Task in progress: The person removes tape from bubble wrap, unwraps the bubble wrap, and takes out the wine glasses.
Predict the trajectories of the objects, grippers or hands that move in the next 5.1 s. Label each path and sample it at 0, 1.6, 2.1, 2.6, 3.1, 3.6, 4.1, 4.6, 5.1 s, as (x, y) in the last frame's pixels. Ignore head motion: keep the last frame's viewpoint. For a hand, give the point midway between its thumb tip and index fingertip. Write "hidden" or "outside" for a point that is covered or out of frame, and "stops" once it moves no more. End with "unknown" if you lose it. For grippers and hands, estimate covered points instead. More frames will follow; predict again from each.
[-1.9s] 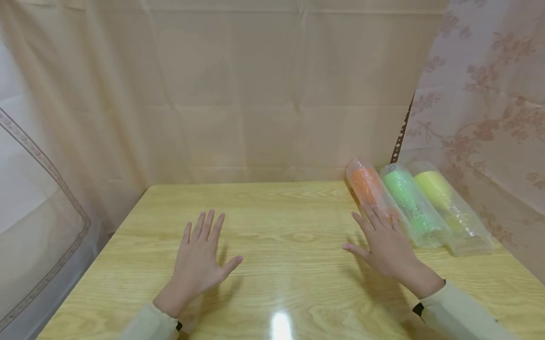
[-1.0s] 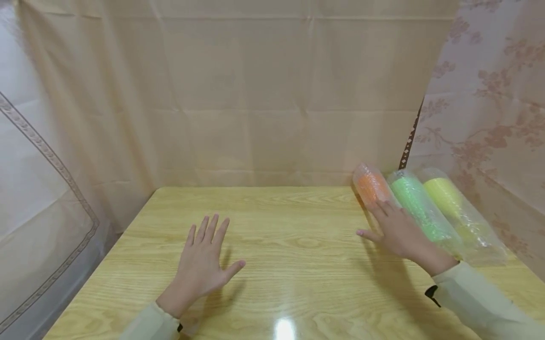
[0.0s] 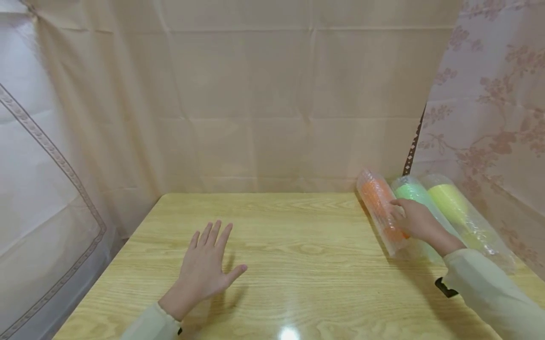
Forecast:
orange plastic wine glass: (382, 209) (381, 210) (373, 211) (365, 212) (355, 216) (351, 216) (347, 218) (340, 220) (331, 223)
clear bubble wrap sheet: (385, 213) (383, 214) (376, 219) (370, 220) (360, 224) (355, 225) (351, 226) (344, 228) (335, 232)
left hand: (239, 245) (237, 213) (246, 210) (254, 210) (269, 212) unknown
right hand: (390, 207) (390, 223) (380, 219) (373, 220) (362, 224) (358, 225) (356, 226) (348, 229) (339, 233)

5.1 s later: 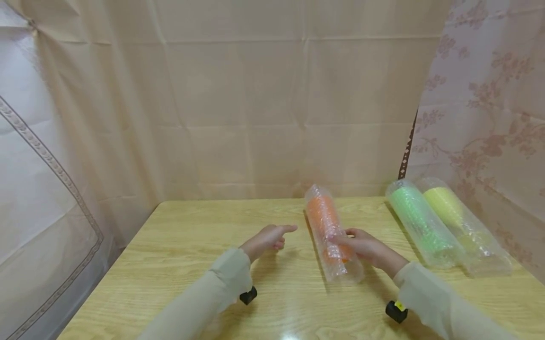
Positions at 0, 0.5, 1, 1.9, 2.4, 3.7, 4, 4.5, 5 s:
orange plastic wine glass: (328, 227) (318, 231) (307, 235) (293, 242) (289, 245) stops
clear bubble wrap sheet: (331, 235) (321, 240) (307, 246) (295, 253) (291, 256) stops
left hand: (293, 234) (293, 233) (299, 239) (291, 248) (286, 252) (288, 256) (287, 257) (290, 256) (293, 256)
right hand: (336, 237) (326, 241) (308, 247) (295, 256) (290, 260) (297, 253) (302, 239) (294, 225) (285, 225)

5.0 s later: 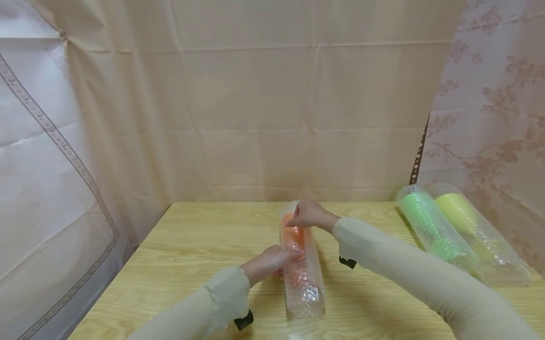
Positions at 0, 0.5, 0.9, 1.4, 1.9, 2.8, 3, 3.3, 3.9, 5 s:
right hand: (293, 225) (292, 222) (298, 221) (299, 221) (296, 222) (301, 222) stops

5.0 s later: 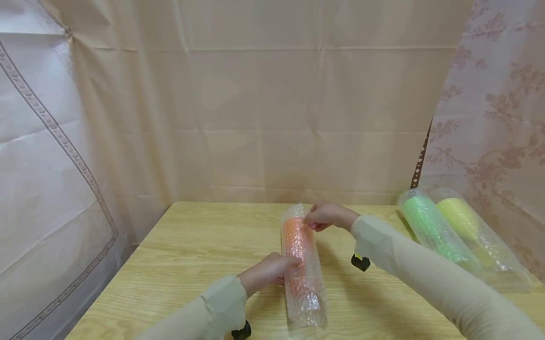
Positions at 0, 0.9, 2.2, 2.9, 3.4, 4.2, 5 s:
clear bubble wrap sheet: (302, 266) (310, 268) (317, 268) (311, 269) (308, 272) (306, 271) (301, 272)
left hand: (298, 263) (299, 264) (298, 262) (294, 262) (276, 247) (277, 282) (264, 296)
right hand: (307, 224) (328, 226) (345, 250) (335, 287) (335, 298) stops

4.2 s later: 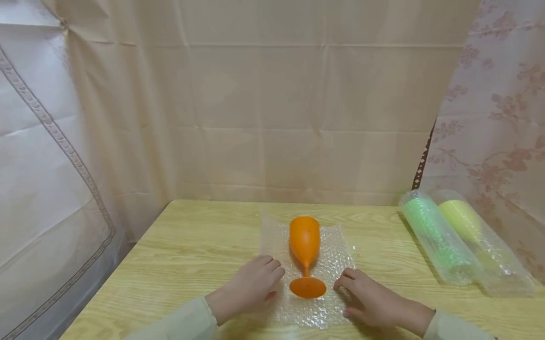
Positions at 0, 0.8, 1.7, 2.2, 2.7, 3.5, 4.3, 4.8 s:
left hand: (277, 283) (263, 297) (264, 292) (271, 269) (292, 239) (303, 222) (311, 225) (316, 221)

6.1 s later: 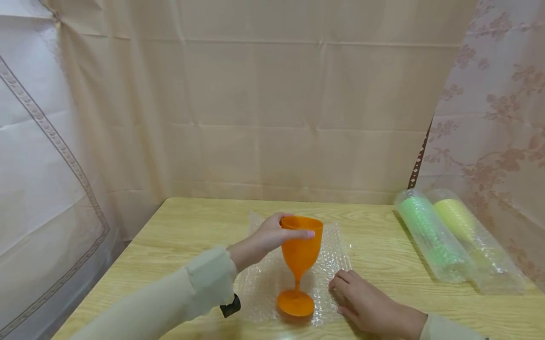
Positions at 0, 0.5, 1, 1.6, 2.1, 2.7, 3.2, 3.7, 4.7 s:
orange plastic wine glass: (300, 259) (284, 241) (254, 206) (216, 194) (208, 204) stops
left hand: (305, 227) (290, 218) (255, 188) (218, 178) (209, 184) (203, 185) (203, 195) (206, 226) (264, 263)

